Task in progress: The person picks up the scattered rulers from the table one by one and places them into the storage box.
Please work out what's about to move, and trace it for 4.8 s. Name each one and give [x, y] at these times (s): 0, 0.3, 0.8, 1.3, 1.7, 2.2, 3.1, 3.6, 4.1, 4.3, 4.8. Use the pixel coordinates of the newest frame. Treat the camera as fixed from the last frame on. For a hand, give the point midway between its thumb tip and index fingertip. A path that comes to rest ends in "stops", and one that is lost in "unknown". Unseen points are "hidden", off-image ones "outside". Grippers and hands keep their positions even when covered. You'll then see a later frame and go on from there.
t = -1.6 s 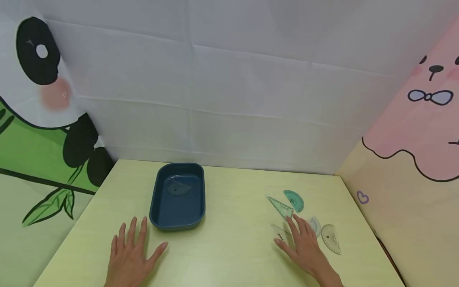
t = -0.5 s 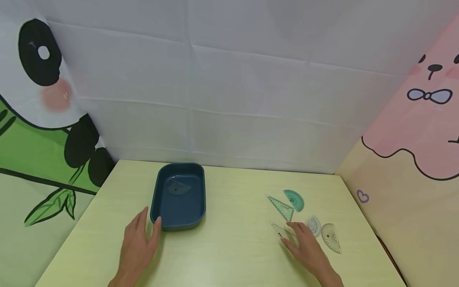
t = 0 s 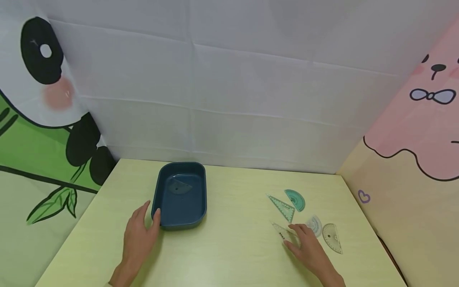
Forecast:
left hand: [148, 205] [149, 201] [149, 196] [146, 191] [147, 188] [149, 188] [151, 188] [153, 189] [154, 191] [155, 192] [157, 195]

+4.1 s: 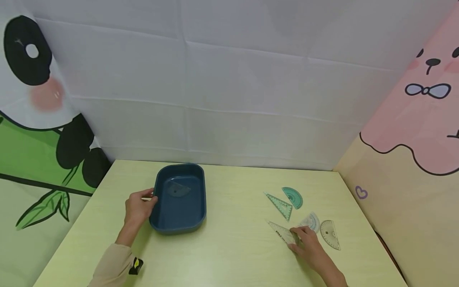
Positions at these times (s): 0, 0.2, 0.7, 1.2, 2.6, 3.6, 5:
dark blue storage box: [179, 199] [179, 200] [181, 204] [183, 208] [192, 217] [200, 224] [210, 228]
clear triangle ruler: [283, 234] [283, 234] [284, 234] [284, 235] [284, 236] [282, 233] [268, 218]
left hand: [149, 193] [150, 194] [153, 197] [156, 200] [162, 209] [171, 214] [180, 219]
right hand: [282, 237] [282, 238] [282, 237] [283, 237] [284, 237] [282, 232] [267, 218]

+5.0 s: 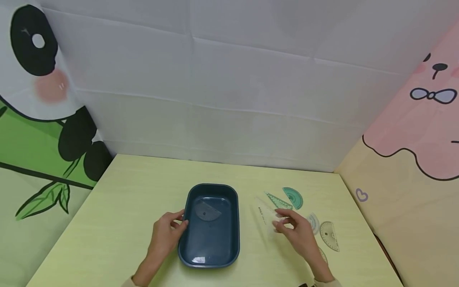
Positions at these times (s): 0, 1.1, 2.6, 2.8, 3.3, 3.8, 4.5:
clear triangle ruler: [269, 217] [241, 213] [220, 227] [218, 233] [216, 238] stops
right hand: [268, 217] [242, 215] [217, 227] [215, 231] [214, 235] stops

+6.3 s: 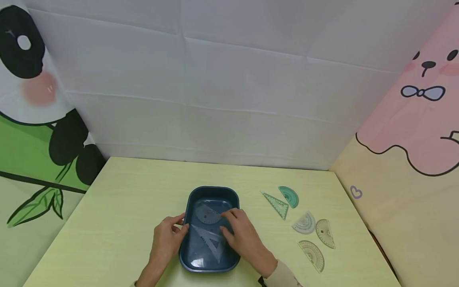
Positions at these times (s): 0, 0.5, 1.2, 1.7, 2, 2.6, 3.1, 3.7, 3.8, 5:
right hand: [215, 221] [224, 217] [240, 211] [249, 208] [255, 206] [263, 203] [269, 203] [275, 202] stops

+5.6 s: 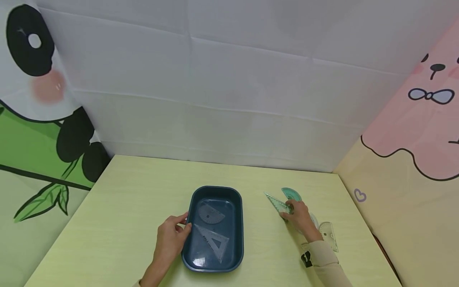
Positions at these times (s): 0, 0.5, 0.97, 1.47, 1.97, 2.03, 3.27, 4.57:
green triangle ruler: [281, 206] [281, 206] [282, 208] [281, 207] [277, 206] [276, 206] [265, 200] [248, 212]
right hand: [277, 208] [277, 208] [279, 207] [279, 207] [276, 204] [275, 204] [263, 200] [246, 211]

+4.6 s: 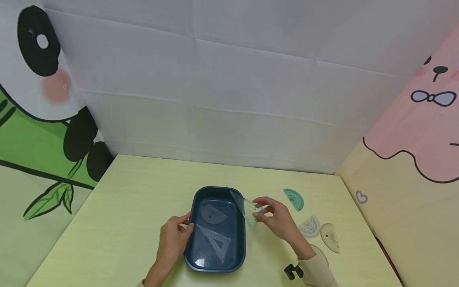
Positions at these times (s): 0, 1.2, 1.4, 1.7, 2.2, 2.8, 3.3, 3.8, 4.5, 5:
green triangle ruler: [247, 208] [228, 223] [225, 225] [223, 230] [220, 238] [218, 243] [217, 246] stops
right hand: [246, 208] [226, 224] [223, 226] [221, 229] [218, 234] [216, 239] stops

